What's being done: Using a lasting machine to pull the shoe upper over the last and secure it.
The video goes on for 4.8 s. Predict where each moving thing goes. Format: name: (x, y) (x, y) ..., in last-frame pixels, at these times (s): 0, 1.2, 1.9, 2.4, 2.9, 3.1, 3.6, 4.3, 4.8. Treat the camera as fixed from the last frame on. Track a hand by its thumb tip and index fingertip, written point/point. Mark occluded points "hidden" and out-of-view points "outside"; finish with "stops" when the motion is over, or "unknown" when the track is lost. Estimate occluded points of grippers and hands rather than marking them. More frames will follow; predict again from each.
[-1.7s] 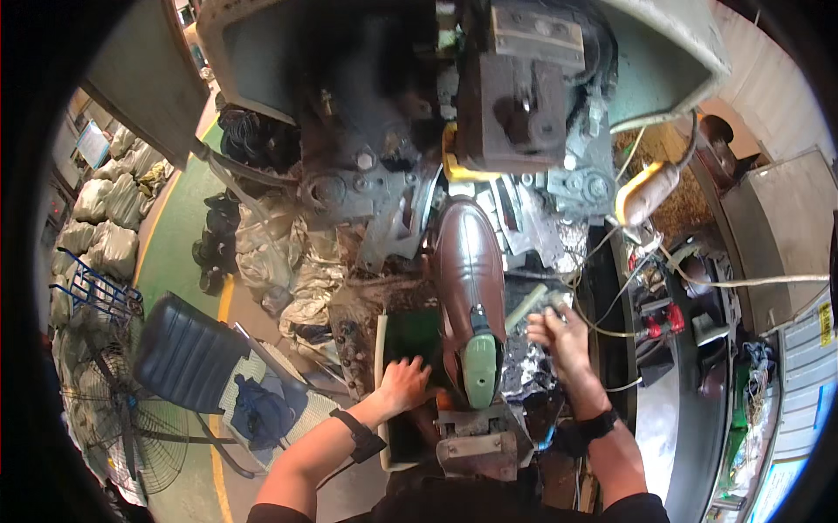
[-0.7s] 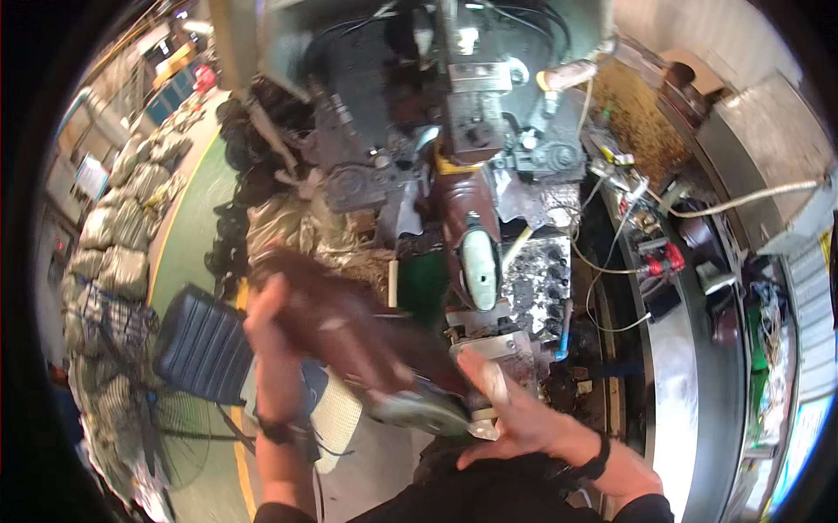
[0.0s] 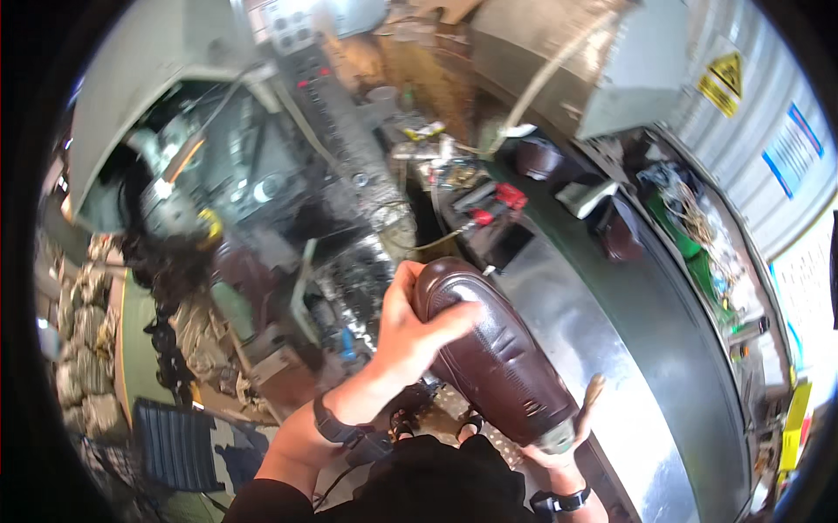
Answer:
brown leather shoe on green last: (246, 290) (246, 290) (246, 290) (246, 290) (246, 290) (225, 255) (534, 232) (607, 319) (619, 344)
brown leather shoe on green last: (498, 353) (714, 368) (673, 313) (667, 311) (727, 354) (727, 354) (727, 354) (727, 354) hidden
left hand: (456, 292)/(440, 277) (608, 255)/(602, 285) (638, 311)/(635, 303) (621, 311)/(609, 295) (255, 311)/(204, 314) (252, 292)/(219, 295) (515, 313)/(492, 280) (607, 293)/(605, 280) (628, 339)/(639, 293)
right hand: (534, 447)/(573, 380) (649, 398)/(629, 390) (591, 438)/(658, 420) (633, 418)/(651, 393) (705, 402)/(703, 400) (670, 364)/(671, 361) (555, 263)/(571, 240) (642, 388)/(637, 337) (618, 377)/(595, 364)

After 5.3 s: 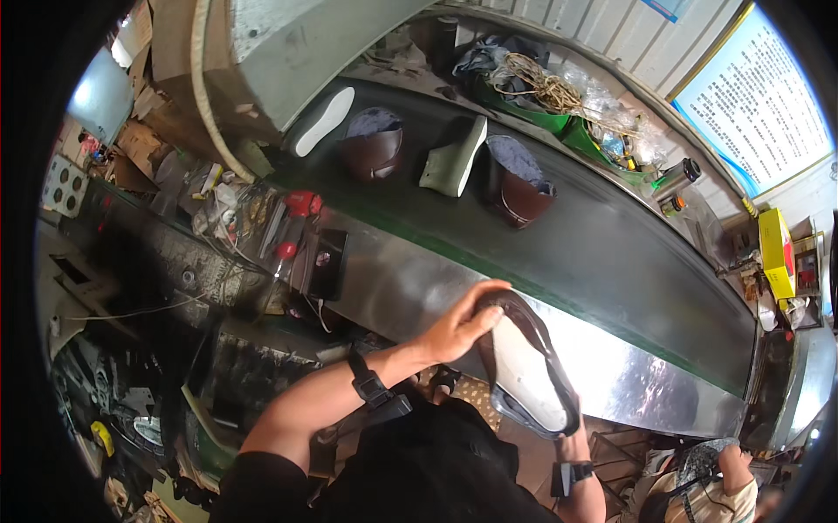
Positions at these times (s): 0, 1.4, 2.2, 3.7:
brown leather shoe on green last: (526, 363) (677, 329) (677, 329) hidden
brown leather shoe upper: (520, 182) (591, 294) (467, 335) (269, 465)
green shoe last with white insole: (453, 158) (457, 267) (467, 269) (362, 502)
left hand: (500, 316)/(510, 288) (459, 341)/(474, 334) (469, 265)/(475, 278) (237, 368)/(239, 355)
right hand: (571, 372)/(545, 367) (621, 339)/(624, 330) (478, 427)/(485, 398) (333, 402)/(334, 369)

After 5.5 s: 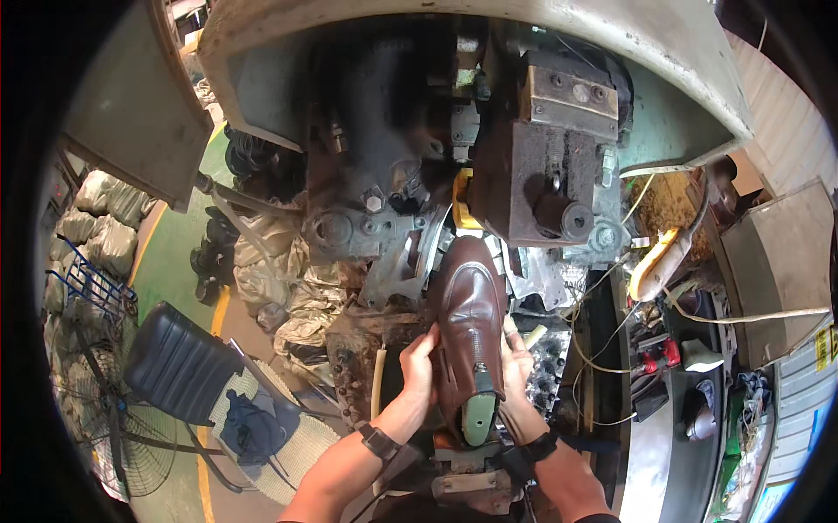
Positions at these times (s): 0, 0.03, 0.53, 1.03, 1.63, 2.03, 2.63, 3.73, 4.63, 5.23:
left hand: (432, 329)/(446, 332) (432, 328)/(445, 333) (430, 329)/(449, 326) (435, 325)/(442, 339) (432, 326)/(446, 334) (431, 322)/(440, 336) (434, 317)/(445, 330) (333, 387)/(336, 389) (385, 430)/(379, 414) (397, 421)/(383, 392)
right hand: (497, 333)/(501, 318) (497, 332)/(501, 317) (502, 331)/(500, 320) (506, 331)/(502, 323) (505, 334)/(506, 322) (503, 331)/(503, 321) (507, 326)/(502, 317) (564, 358)/(583, 350) (550, 436)/(568, 402) (570, 471)/(570, 464)

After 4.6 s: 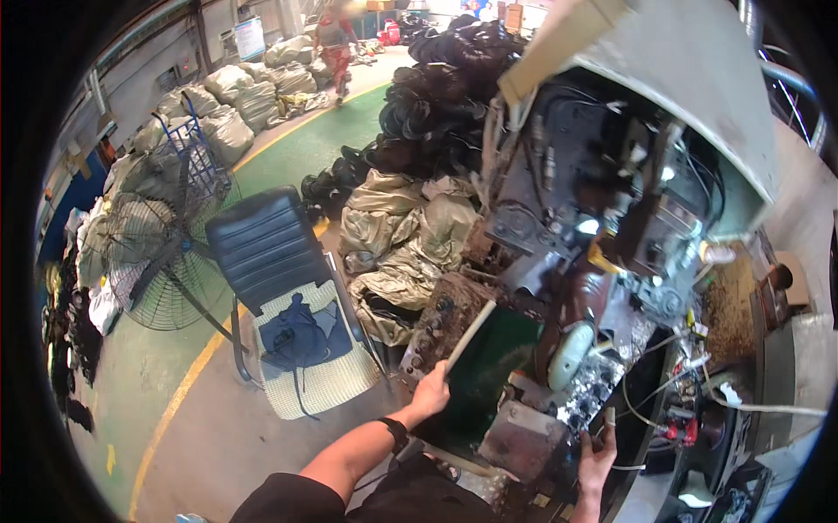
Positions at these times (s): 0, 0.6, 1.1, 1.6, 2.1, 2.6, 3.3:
left hand: (444, 381)/(447, 364) (487, 354)/(484, 329) (568, 365)/(556, 303) (568, 364)/(560, 300) (453, 365)/(447, 332) (440, 370)/(444, 338) (453, 372)/(451, 342)
right hand: (584, 437)/(609, 413) (581, 483)/(582, 477) (574, 480)/(581, 471) (598, 436)/(602, 426) (586, 381)/(587, 372) (587, 393)/(591, 382) (580, 374)/(618, 355)

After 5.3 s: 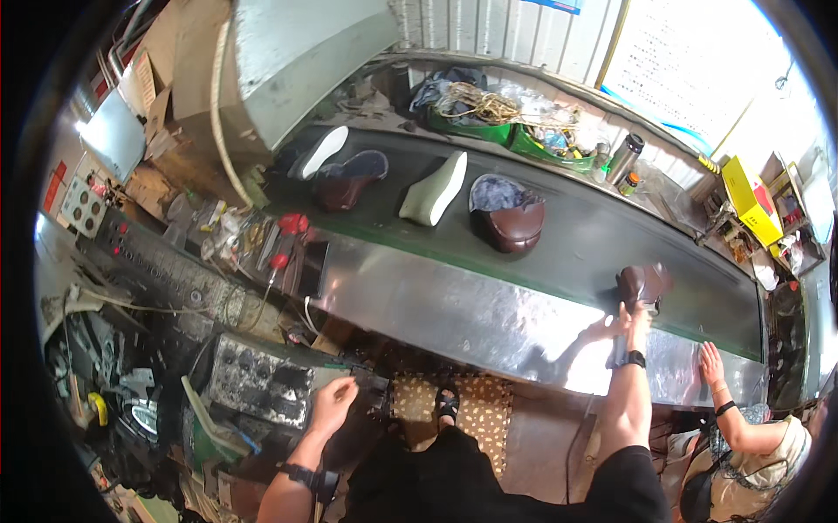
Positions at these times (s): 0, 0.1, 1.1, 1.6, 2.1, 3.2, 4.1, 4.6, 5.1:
brown leather shoe upper: (507, 214) (507, 214) (532, 322) (531, 321) (478, 313) (435, 356) (182, 454) (175, 427) (176, 430)
green shoe last with white insole: (433, 191) (433, 191) (447, 195) (472, 307) (480, 366) (472, 423) (196, 479) (195, 457) (199, 465)
left hand: (363, 383)/(362, 375) (340, 385)/(340, 381) (438, 231)/(431, 197) (473, 391)/(489, 380) (472, 256)/(466, 264) (423, 297)/(411, 294) (151, 467)/(157, 455) (177, 453)/(180, 442) (178, 454)/(182, 445)
right hand: (647, 303)/(645, 308) (581, 273)/(590, 270) (552, 382)/(552, 370) (583, 370)/(572, 365) (463, 386)/(497, 358) (482, 359)/(508, 329) (178, 435)/(177, 430) (171, 416)/(173, 414) (178, 422)/(178, 414)

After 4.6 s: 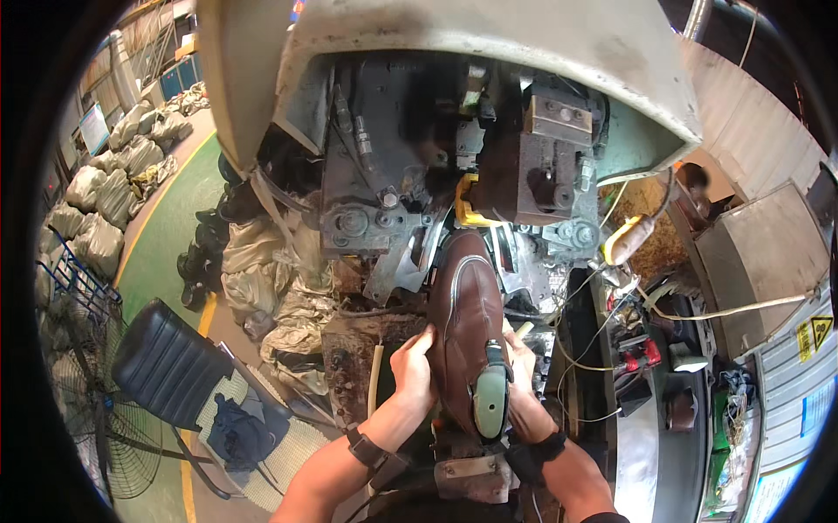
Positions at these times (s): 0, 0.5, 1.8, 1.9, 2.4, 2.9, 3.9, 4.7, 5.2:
brown leather shoe upper: (469, 324) (462, 323) (466, 327) (465, 323) (463, 321) (463, 321) (454, 304) (460, 300) (466, 303)
green shoe last with white insole: (490, 401) (477, 405) (481, 403) (480, 402) (477, 394) (477, 394) (470, 357) (473, 357) (480, 357)
left hand: (426, 329)/(441, 327) (423, 328)/(437, 331) (426, 322)/(437, 323) (425, 321)/(435, 323) (352, 428)/(351, 424) (337, 401)/(334, 397) (488, 373)/(462, 326) (494, 370)/(459, 331) (501, 369)/(466, 330)
right hand: (501, 330)/(493, 323) (490, 336)/(488, 324) (494, 321)/(493, 311) (494, 320)/(493, 310) (533, 369)/(536, 367) (542, 367)/(537, 361) (520, 380)/(518, 369) (526, 372)/(523, 370) (531, 370)/(529, 361)

